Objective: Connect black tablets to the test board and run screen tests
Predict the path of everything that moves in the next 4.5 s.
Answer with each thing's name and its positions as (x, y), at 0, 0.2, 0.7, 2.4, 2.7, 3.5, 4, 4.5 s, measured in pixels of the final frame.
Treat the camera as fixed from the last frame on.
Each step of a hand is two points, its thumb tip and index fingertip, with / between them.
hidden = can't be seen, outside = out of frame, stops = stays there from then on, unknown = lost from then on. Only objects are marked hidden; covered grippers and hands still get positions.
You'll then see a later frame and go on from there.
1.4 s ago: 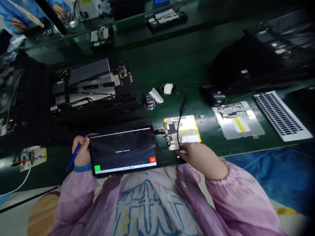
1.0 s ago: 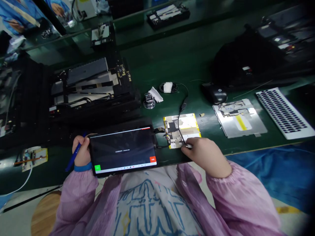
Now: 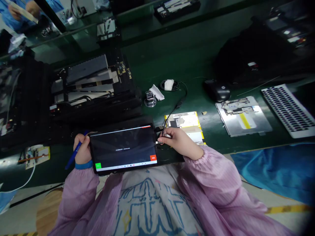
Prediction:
black tablet: (124, 149) (124, 149) (125, 150) (123, 151) (123, 152) (122, 155) (125, 154) (122, 153)
blue pen: (74, 155) (74, 155) (76, 156) (78, 158) (80, 158) (81, 157) (81, 155) (73, 161)
light grey USB cable: hidden hidden hidden hidden (195, 130) (185, 140) stops
black cable: (170, 115) (170, 115) (170, 116) hidden (176, 133) stops
left hand: (91, 136)/(83, 141) (91, 137)/(83, 142) (90, 137)/(83, 142) (89, 142)/(85, 148) (90, 143)/(86, 149) (91, 145)/(87, 150) (93, 144)/(87, 149) (87, 146)/(82, 149)

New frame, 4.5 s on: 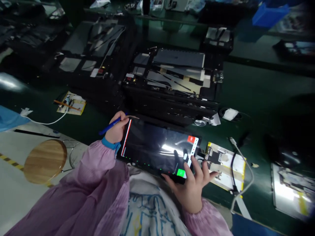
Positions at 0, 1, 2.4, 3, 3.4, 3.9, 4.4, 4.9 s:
black tablet: (160, 148) (161, 147) (159, 144) (157, 145) (155, 141) stops
right hand: (165, 171)/(185, 162) (164, 170)/(199, 164) (165, 169)/(194, 159) (184, 171)/(204, 160) (222, 164)/(240, 151) (221, 161)/(226, 149) (208, 159)/(205, 155) (213, 163)/(209, 160)

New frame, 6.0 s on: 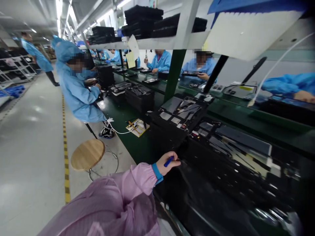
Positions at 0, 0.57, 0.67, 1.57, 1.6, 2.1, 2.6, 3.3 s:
black tablet: (221, 200) (239, 219) (215, 199) (207, 189) (208, 190) (204, 193) stops
blue pen: (169, 161) (166, 169) (165, 170) (206, 194) (209, 195) (209, 184) (217, 206) (214, 199)
left hand: (183, 164)/(174, 161) (185, 170)/(171, 169) (180, 168)/(172, 171) (231, 208)/(225, 215) (236, 212)/(229, 218) (239, 209)/(235, 210) (240, 235)/outside (247, 232)/(231, 218)

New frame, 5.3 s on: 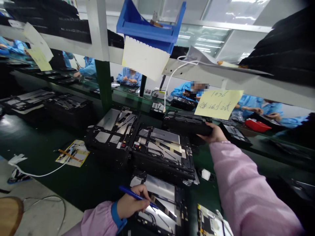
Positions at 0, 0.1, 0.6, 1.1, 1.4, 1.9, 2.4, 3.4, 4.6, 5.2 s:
black tablet: (157, 203) (157, 203) (157, 203) (157, 203) (157, 202) outside (222, 149) hidden (160, 126) (160, 126)
black tablet: hidden hidden hidden (170, 134) (170, 134) (170, 134) (170, 134) (165, 134) (177, 228) (151, 214)
blue pen: (138, 197) (138, 198) (137, 199) (108, 205) (119, 211) (136, 234) (144, 211) (141, 226) (105, 208) (119, 201)
stack of black tablets: hidden (189, 124) (180, 139) (169, 142) stops
left hand: (152, 204)/(146, 202) (151, 204)/(146, 202) (153, 205)/(147, 203) (124, 193)/(126, 192) (130, 198)/(129, 198) (155, 221)/(145, 226) (158, 210)/(152, 213) (156, 228)/(153, 226) (125, 187)/(124, 190) (133, 194)/(128, 194)

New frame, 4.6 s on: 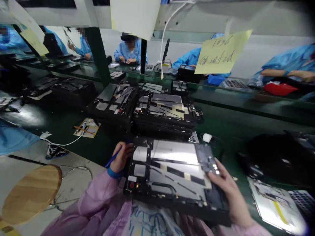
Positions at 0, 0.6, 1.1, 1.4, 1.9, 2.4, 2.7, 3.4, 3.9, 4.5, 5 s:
black tablet: (173, 172) (153, 166) (155, 166) (155, 166) (157, 151) (171, 180) (157, 166) (164, 179) stops
blue pen: (113, 158) (124, 155) (123, 151) (124, 153) (118, 159) (123, 177) (120, 153) (207, 175) (196, 170) (196, 171) (198, 171)
left hand: (127, 144)/(128, 148) (135, 150)/(131, 150) (134, 148)/(129, 148) (136, 149)/(131, 148) (132, 143)/(124, 150) (137, 174)/(132, 169) (135, 146)/(129, 144) (215, 175)/(212, 172) (199, 168)/(199, 166) (197, 169)/(199, 167) (202, 171)/(202, 166)

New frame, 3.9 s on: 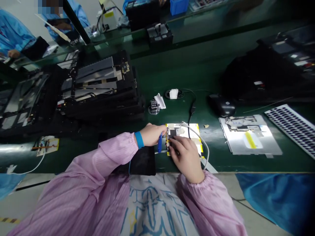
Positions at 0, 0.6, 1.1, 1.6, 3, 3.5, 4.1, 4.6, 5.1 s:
blue pen: (160, 143) (160, 144) (162, 143) (163, 143) (164, 145) (164, 142) (166, 151) (167, 149) (169, 149)
left hand: (162, 140)/(162, 137) (162, 141)/(162, 139) (165, 141)/(165, 137) (166, 141)/(165, 138) (167, 140)/(166, 139) (167, 140)/(167, 138) (179, 148)/(172, 145) (169, 141)/(169, 143) (169, 143)/(170, 144)
right hand: (171, 147)/(169, 140) (172, 148)/(169, 141) (172, 148)/(168, 141) (172, 148)/(168, 141) (172, 148)/(168, 140) (170, 149)/(166, 139) (184, 146)/(182, 144) (178, 149)/(172, 143) (177, 150)/(170, 142)

